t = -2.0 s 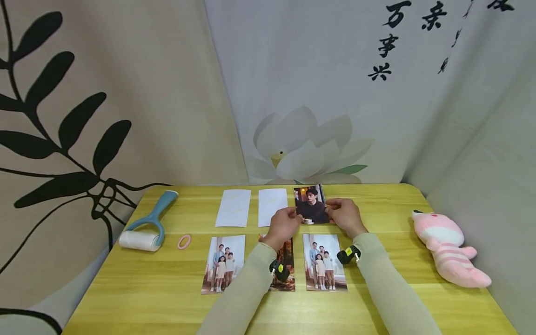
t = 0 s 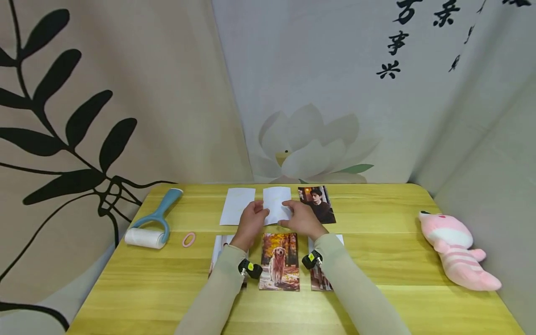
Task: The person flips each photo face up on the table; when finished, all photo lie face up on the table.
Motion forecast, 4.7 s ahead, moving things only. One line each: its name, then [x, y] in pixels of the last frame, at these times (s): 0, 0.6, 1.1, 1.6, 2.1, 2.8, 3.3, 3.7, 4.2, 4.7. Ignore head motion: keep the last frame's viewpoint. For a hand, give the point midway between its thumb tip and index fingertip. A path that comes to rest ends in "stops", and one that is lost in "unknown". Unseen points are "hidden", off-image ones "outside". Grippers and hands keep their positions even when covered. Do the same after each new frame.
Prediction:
left hand: [261, 205] [259, 206] [262, 209] [265, 202] [283, 203] [277, 203] [261, 204] [260, 206] [258, 204] [260, 209]
right hand: [276, 211] [275, 214] [275, 215] [272, 204] [280, 192] [288, 193] [288, 193] [287, 195] [287, 200] [287, 205]

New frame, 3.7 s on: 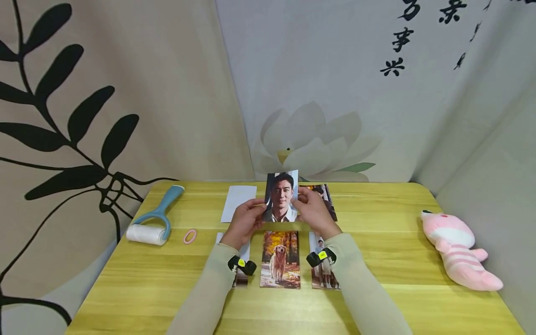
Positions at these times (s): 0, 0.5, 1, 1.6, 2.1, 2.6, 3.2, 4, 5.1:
left hand: [262, 203] [259, 202] [262, 207] [259, 210] [255, 206] [235, 203] [222, 202] stops
right hand: [288, 193] [289, 198] [289, 203] [287, 206] [278, 203] [255, 201] [239, 206] [239, 211] [235, 208]

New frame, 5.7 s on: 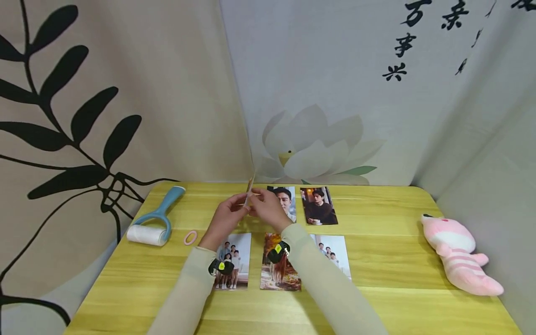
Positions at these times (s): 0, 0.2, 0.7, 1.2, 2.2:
left hand: [244, 200] [249, 203] [251, 204] [230, 200] [225, 204]
right hand: [244, 190] [247, 190] [250, 193] [248, 194] [250, 208]

